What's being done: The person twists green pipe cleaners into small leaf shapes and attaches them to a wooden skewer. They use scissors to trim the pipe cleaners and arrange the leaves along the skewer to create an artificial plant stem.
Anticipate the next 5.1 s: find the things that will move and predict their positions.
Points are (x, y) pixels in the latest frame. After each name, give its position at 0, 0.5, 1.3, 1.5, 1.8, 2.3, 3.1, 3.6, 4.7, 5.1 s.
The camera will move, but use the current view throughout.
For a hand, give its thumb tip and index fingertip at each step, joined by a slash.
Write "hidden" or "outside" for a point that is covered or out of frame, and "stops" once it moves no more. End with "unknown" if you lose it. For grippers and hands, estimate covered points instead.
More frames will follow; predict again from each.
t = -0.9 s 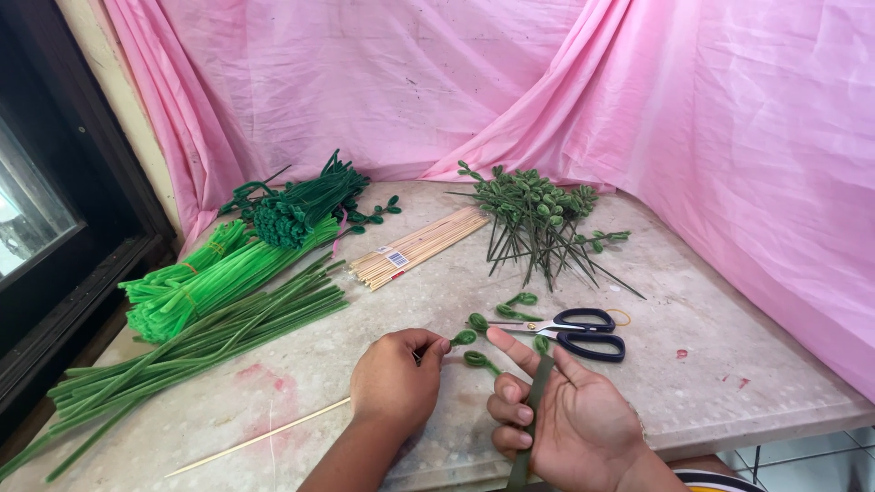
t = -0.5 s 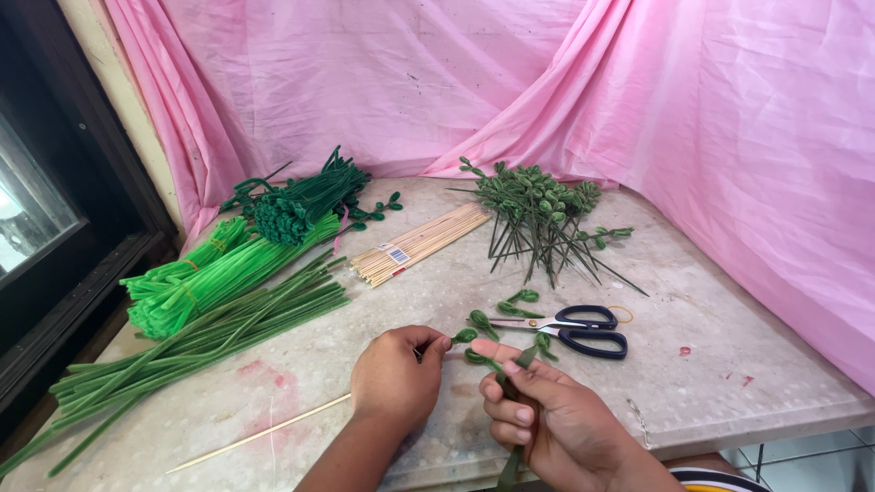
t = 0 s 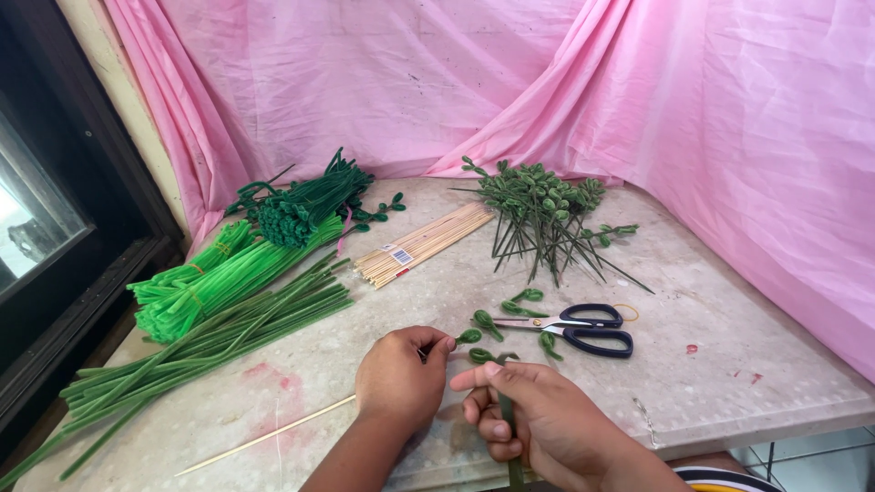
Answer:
green floral tape strip: (510, 422) (497, 405) (512, 402) (518, 404) (514, 400) (516, 396) (532, 388) (530, 384) (510, 419) (516, 410)
right hand: (485, 370)/(454, 382) (490, 358)/(441, 373) (500, 355)/(466, 381) (502, 361)/(468, 370) (503, 385)/(475, 358) (502, 376)/(470, 364) (525, 326)/(476, 356) (526, 319)/(531, 382) (496, 351)/(491, 355) (486, 359)/(480, 344)

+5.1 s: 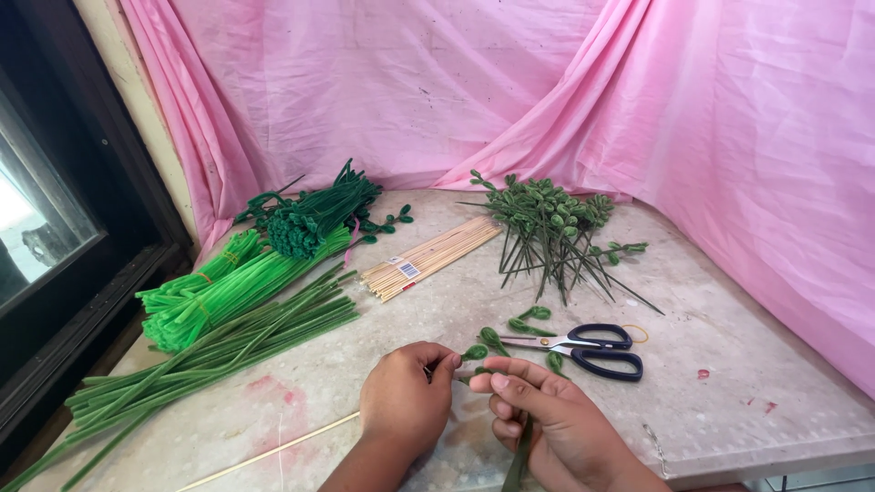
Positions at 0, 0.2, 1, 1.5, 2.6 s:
wooden skewer with green leaf tip: (332, 425) (333, 426) (341, 424) (339, 425) (353, 435)
green floral tape strip: (525, 435) (523, 432) (518, 443) (512, 447) (521, 446)
left hand: (453, 358)/(458, 369) (454, 357)/(459, 368) (453, 357)/(459, 365) (465, 360)/(469, 379) (474, 379)/(500, 337)
right hand: (495, 380)/(488, 365) (500, 380)/(499, 366) (482, 372)/(482, 367) (475, 372)/(474, 369) (490, 365)/(499, 368)

